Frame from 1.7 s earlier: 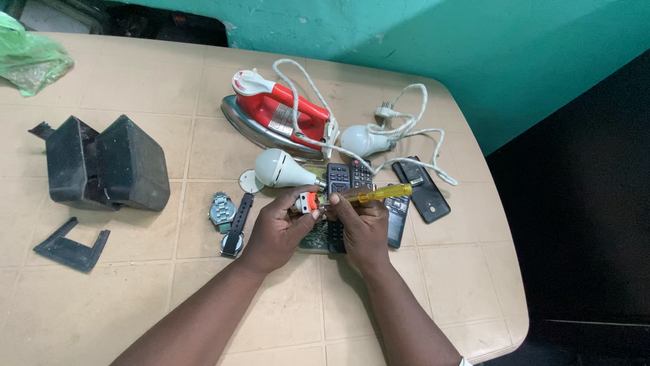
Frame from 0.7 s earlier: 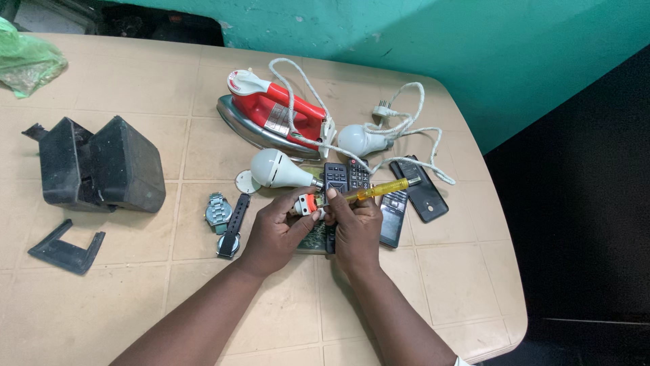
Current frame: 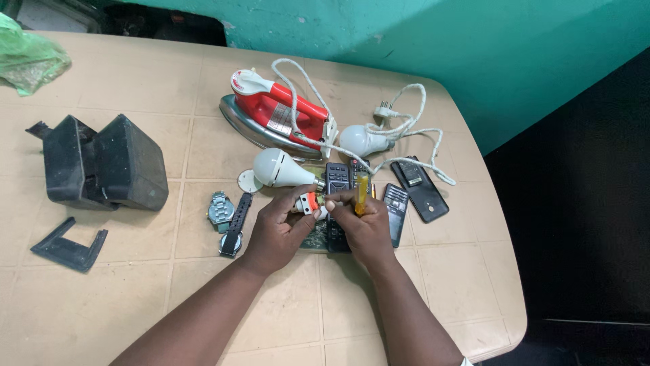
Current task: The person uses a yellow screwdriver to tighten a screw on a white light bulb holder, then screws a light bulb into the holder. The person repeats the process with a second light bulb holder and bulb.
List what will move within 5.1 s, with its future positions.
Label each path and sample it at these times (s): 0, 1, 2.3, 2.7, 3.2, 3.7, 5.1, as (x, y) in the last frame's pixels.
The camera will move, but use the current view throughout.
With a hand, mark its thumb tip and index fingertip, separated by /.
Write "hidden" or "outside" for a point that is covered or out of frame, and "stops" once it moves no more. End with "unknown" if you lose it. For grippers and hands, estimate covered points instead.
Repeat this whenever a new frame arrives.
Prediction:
yellow screwdriver: (362, 197) (348, 196) (362, 188) (380, 177) (370, 200) (369, 206) (364, 207)
white and orange bulb holder: (308, 202) (307, 202) (305, 200) (294, 194) stops
left hand: (317, 215)/(315, 185) (316, 216)/(314, 185) (315, 215)/(313, 186) (303, 205)/(307, 186) stops
right hand: (329, 204)/(327, 201) (327, 201)/(325, 209) (340, 190)/(335, 193) (381, 192)/(360, 193) (355, 202)/(349, 194) (343, 205)/(342, 197) (339, 209)/(339, 200)

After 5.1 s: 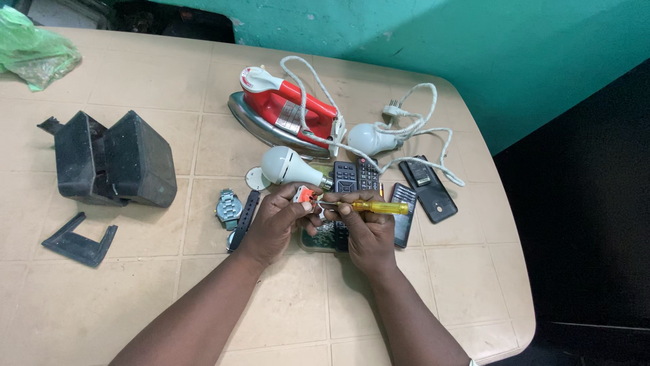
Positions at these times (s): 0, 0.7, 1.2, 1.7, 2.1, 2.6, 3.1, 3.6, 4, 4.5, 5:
yellow screwdriver: (371, 206) (369, 204) (373, 203) (371, 202) (373, 203) (375, 202) (376, 202) (373, 198) (372, 189) (339, 204) (347, 195)
white bulb holder cap: (324, 210) (324, 210) (324, 210) (324, 210) (324, 210) (324, 210) (324, 210) (324, 210) (324, 210) (324, 210) (334, 197)
left hand: (308, 204)/(320, 192) (312, 205)/(318, 186) (313, 208)/(318, 186) (315, 209)/(318, 186) (316, 208)/(321, 186) (317, 209)/(322, 187) (320, 211)/(323, 187) (318, 214)/(323, 190) (311, 203)/(306, 176) stops
right hand: (346, 208)/(346, 199) (342, 203)/(342, 198) (348, 199)/(348, 193) (347, 199)/(345, 194) (349, 199)/(347, 194) (351, 198)/(348, 194) (352, 198)/(350, 194) (348, 195)/(345, 194) (356, 198)/(353, 201) (333, 214)/(333, 196) (337, 208)/(344, 190)

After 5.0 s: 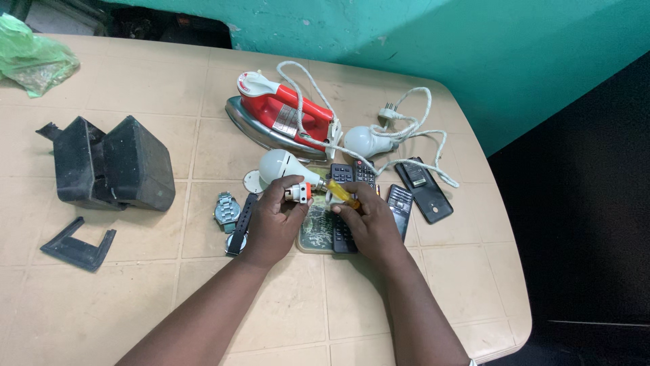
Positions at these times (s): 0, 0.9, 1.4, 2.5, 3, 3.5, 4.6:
yellow screwdriver: (344, 196) (341, 199) (343, 199) (349, 217) (337, 218) (349, 217) (341, 200)
white and orange bulb holder: (299, 193) (312, 201) (313, 206) (316, 207) (306, 213) (308, 220) (308, 209)
white bulb holder cap: (331, 198) (329, 201) (330, 206) (334, 208) (324, 212) (326, 217) (324, 208)
left hand: (309, 204)/(302, 180) (321, 216)/(319, 190) (321, 222)/(323, 193) (325, 221)/(328, 196) (313, 230)/(315, 205) (314, 236)/(316, 211) (315, 225)/(315, 202)
right hand: (335, 209)/(341, 191) (332, 210)/(335, 190) (335, 207)/(336, 199) (332, 215)/(337, 199) (331, 223)/(328, 201) (335, 223)/(334, 204) (332, 210)/(334, 200)

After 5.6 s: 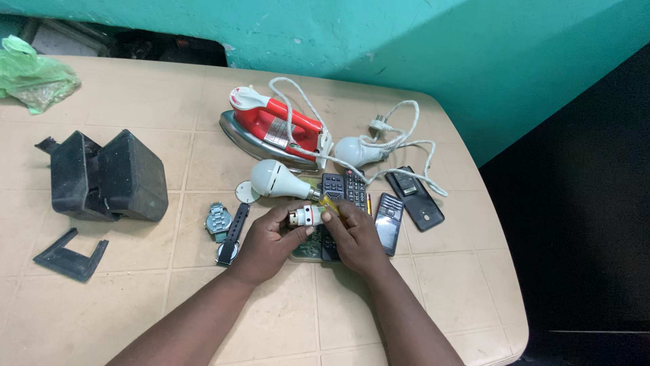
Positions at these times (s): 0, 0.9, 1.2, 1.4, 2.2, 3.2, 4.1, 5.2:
yellow screwdriver: (331, 206) (333, 208) (336, 201) (326, 197) (327, 196) (325, 196) (321, 189) (374, 184)
white and orange bulb holder: (302, 216) (303, 215) (301, 205) (303, 199) (297, 196) (303, 203) (301, 200) (300, 208)
white bulb holder cap: (318, 215) (320, 214) (318, 202) (316, 196) (312, 201) (316, 202) (315, 203) hidden
left hand: (311, 230)/(312, 204) (312, 230)/(312, 203) (307, 219)/(306, 194) (308, 215)/(305, 188) (304, 209)/(306, 190) (308, 221)/(305, 192) (306, 213)/(307, 194) (304, 222)/(306, 193)
right hand: (323, 214)/(323, 204) (322, 218)/(324, 209) (325, 215)/(330, 196) (321, 207)/(320, 190) (316, 206)/(316, 195) (320, 212)/(315, 201) (321, 202)/(316, 210) (357, 196)/(345, 193)

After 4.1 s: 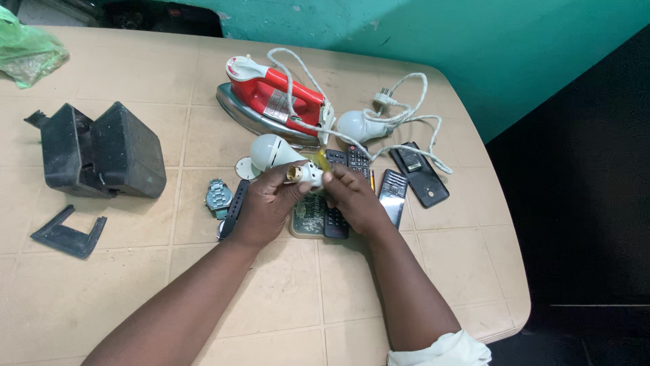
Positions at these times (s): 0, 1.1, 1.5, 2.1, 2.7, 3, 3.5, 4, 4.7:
yellow screwdriver: (322, 163) (376, 156) (358, 181) (320, 198) (307, 199) (312, 208) (315, 208) (319, 213) (323, 204)
white and orange bulb holder: (302, 174) (301, 182) (303, 181) (301, 179) (303, 184) (299, 181) (304, 185) (305, 185) (309, 185)
left hand: (307, 186)/(308, 168) (305, 196)/(307, 166) (305, 195)/(310, 166) (308, 193)/(304, 169) (309, 202)/(306, 172) (304, 195)/(298, 168) (309, 198)/(305, 170) (311, 199)/(306, 170) (312, 193)/(311, 173)
right hand: (322, 176)/(317, 185) (359, 170)/(347, 167) (343, 182)/(337, 171) (325, 203)/(311, 175) (317, 206)/(306, 181) (320, 209)/(306, 180) (322, 211)/(311, 186) (323, 208)/(313, 184) (317, 206)/(318, 183)

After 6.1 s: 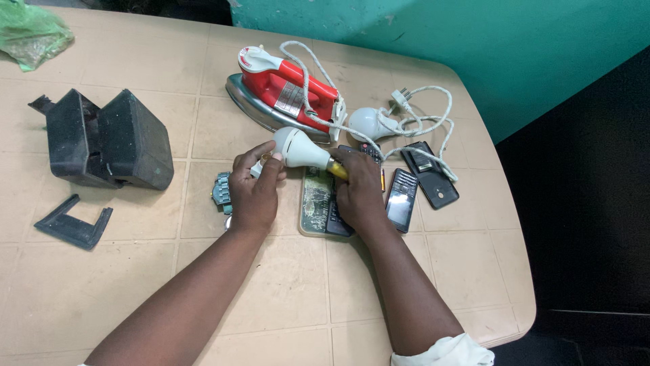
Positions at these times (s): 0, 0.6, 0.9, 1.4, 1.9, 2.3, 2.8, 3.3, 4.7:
yellow screwdriver: (339, 171) (383, 159) (350, 163) (395, 140) (356, 133) (419, 132) (374, 168) (362, 178) (292, 210)
white and orange bulb holder: (260, 166) (276, 177) (258, 164) (275, 168) (279, 170) (282, 174) (274, 172) (284, 187) hidden
white light bulb with slots: (302, 150) (315, 152) (298, 155) (298, 142) stops
plain white light bulb: (372, 124) (372, 124) (372, 124) (372, 124) (359, 119) (381, 110) (333, 156) (327, 163) (290, 174)
left hand: (277, 156)/(274, 144) (281, 153)/(287, 140) (283, 157)/(271, 142) (293, 169)/(288, 154) (298, 172)/(286, 152) (300, 174)/(299, 153) (293, 163)/(296, 150) (300, 169)/(300, 149) (273, 159)/(280, 150)
right hand: (342, 179)/(334, 152) (366, 149)/(356, 150) (341, 163)/(340, 152) (382, 144)/(378, 130) (364, 135)/(357, 101) (382, 121)/(420, 94) (335, 176)/(359, 142) (325, 192)/(358, 150) (291, 217)/(319, 162)

